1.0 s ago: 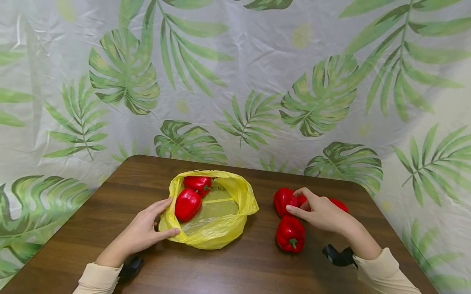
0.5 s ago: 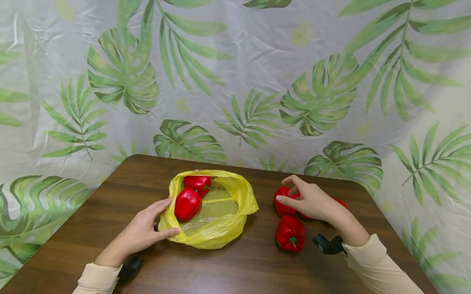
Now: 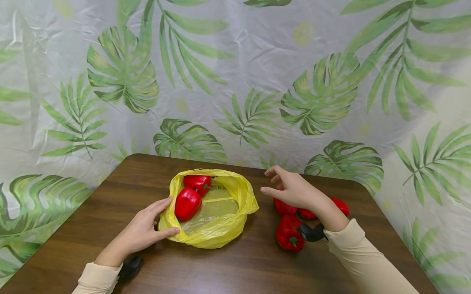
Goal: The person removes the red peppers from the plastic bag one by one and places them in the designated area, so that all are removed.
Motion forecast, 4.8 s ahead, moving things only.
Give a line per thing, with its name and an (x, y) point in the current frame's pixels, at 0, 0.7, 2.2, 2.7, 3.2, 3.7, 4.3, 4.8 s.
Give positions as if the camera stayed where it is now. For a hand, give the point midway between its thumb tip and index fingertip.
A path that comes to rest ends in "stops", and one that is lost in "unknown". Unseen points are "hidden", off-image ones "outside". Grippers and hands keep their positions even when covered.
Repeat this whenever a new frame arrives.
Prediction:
right hand: (267, 182) (244, 178) (202, 182) (193, 190) (191, 195) (191, 196) (196, 197) (204, 195)

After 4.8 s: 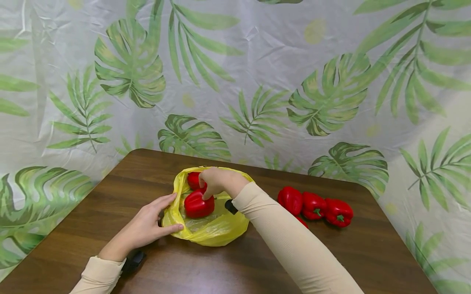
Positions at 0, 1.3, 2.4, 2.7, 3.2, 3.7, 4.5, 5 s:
red bell pepper: (199, 205) (201, 205) (202, 204) (202, 202) (204, 195) (212, 190) (227, 190) (235, 190)
right hand: (209, 193) (204, 197) (203, 197) (204, 194) (205, 188) (213, 182) (229, 181) (239, 181)

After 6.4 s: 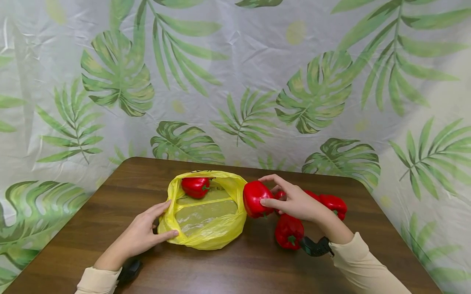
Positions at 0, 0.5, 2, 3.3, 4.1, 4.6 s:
red bell pepper: (258, 199) (275, 203) (313, 218) (321, 233) (319, 235) (317, 234)
right hand: (265, 190) (281, 194) (321, 207) (328, 221) (324, 224) (323, 223)

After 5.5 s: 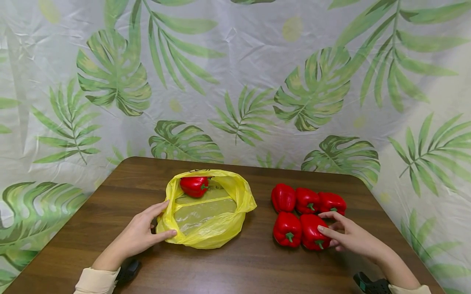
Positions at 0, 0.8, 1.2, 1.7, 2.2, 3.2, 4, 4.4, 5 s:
right hand: (323, 221) (325, 219) (325, 214) (309, 192) (279, 179) (234, 169) (210, 185) (205, 185) (202, 184)

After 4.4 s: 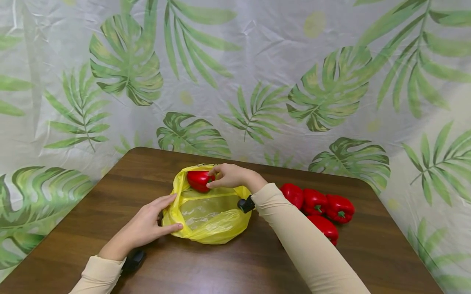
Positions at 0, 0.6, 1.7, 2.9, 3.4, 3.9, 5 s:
red bell pepper: (200, 180) (200, 180) (195, 183) (196, 195) (197, 195) (198, 194) (203, 190)
right hand: (213, 181) (210, 179) (200, 179) (203, 188) (201, 185) (201, 185) (207, 181)

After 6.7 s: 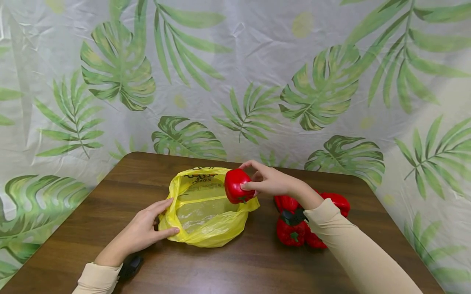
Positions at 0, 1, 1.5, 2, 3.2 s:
red bell pepper: (240, 185) (274, 196) (303, 203) (333, 211) (357, 226)
right hand: (246, 177) (283, 186) (314, 191) (342, 200) (368, 214)

